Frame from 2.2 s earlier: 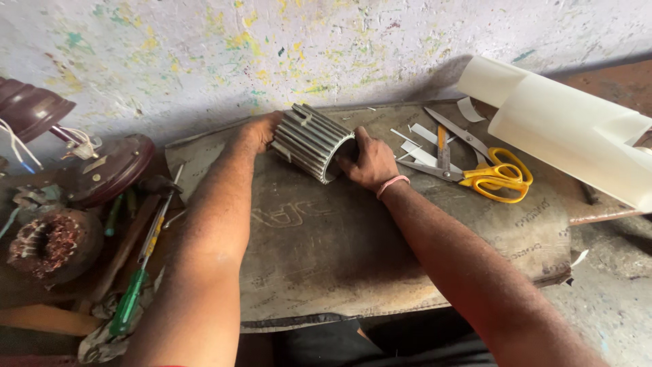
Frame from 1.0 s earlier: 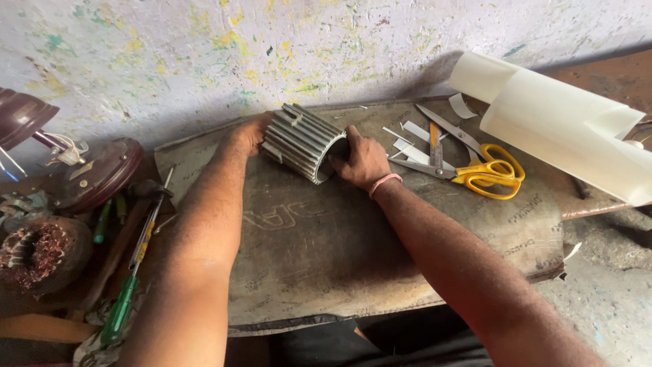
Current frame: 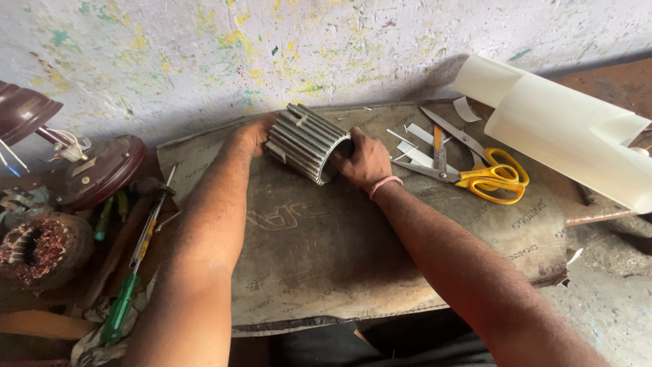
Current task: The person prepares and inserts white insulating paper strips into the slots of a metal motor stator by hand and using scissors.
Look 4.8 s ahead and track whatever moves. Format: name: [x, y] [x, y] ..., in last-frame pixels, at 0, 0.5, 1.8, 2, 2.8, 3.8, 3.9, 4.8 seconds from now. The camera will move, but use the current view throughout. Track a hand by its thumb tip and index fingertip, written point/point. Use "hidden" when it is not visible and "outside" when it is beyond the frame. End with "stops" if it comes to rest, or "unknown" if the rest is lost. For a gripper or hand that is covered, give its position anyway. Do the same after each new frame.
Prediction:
ribbed metal motor stator: [309, 143] [308, 143] [317, 140] [319, 135] [323, 129] [324, 135] [323, 137] [315, 143]
yellow-handled scissors: [466, 179] [466, 179] [451, 177] [460, 177] [382, 182] [388, 190] [422, 193] [427, 204]
left hand: [289, 123]/[291, 130] [286, 116]/[292, 128] [328, 150]/[299, 97] [327, 136]/[307, 90] [330, 118]/[313, 89] [340, 137]/[320, 93] [344, 141]/[322, 93] [330, 109]/[295, 102]
right hand: [332, 154]/[351, 144] [331, 152]/[351, 144] [435, 172]/[437, 167] [439, 174]/[436, 167] [351, 181]/[345, 166] [360, 187]/[363, 173] [394, 186]/[397, 181] [401, 198]/[406, 194]

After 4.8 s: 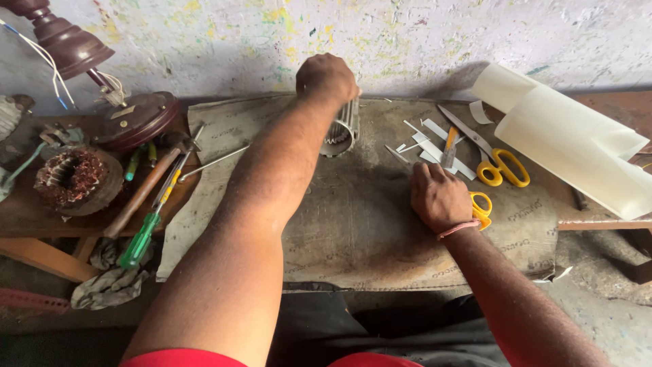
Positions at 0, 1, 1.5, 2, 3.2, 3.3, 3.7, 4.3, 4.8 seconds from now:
yellow-handled scissors: [438, 183] [381, 179] [374, 179] [373, 174] [375, 182] [374, 182] [371, 181] [408, 184] [472, 156]
left hand: [359, 92]/[327, 83] [345, 79]/[320, 88] stops
right hand: [414, 178]/[419, 175] [371, 164]/[361, 149] [362, 168]/[357, 153] [360, 164]/[354, 149] [361, 170]/[360, 154] [360, 169]/[358, 153] [357, 168]/[355, 151] [381, 174]/[379, 155] [425, 160]/[433, 135]

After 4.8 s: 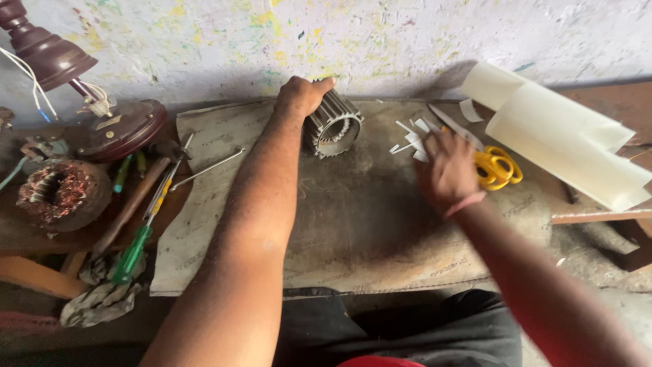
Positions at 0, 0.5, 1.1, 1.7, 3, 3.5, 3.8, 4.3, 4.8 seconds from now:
ribbed metal motor stator: [331, 121] [343, 124] [353, 124] [340, 111] stops
left hand: [334, 84]/[306, 90] [364, 96]/[322, 91] [344, 117]/[392, 110] [326, 91]/[315, 90] [326, 99]/[324, 104] [324, 99]/[324, 106] [324, 99]/[324, 106] [325, 99]/[320, 104] [324, 98]/[326, 106]
right hand: [418, 160]/[425, 135] [404, 175]/[410, 158] [410, 175]/[415, 169] [401, 179]/[407, 171] [344, 147]/[339, 136] stops

